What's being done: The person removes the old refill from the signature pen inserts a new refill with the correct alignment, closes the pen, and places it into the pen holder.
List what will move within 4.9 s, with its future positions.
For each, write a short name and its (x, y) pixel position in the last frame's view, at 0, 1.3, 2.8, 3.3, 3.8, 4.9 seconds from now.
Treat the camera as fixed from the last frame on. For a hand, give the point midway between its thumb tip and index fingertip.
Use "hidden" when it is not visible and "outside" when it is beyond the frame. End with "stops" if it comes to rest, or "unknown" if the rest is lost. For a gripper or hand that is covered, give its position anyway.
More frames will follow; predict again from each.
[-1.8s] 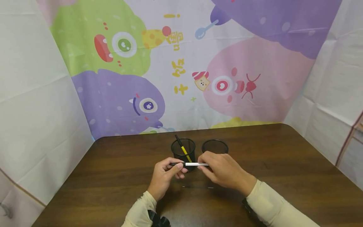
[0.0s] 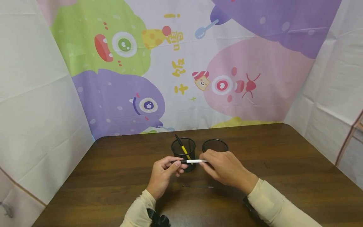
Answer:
white pen with black cap: (190, 161) (188, 162) (173, 146) (166, 141) (170, 142) (176, 149)
left hand: (181, 158) (179, 156) (166, 139) (159, 135) (164, 136) (171, 141)
right hand: (198, 160) (195, 165) (198, 165) (197, 167) stops

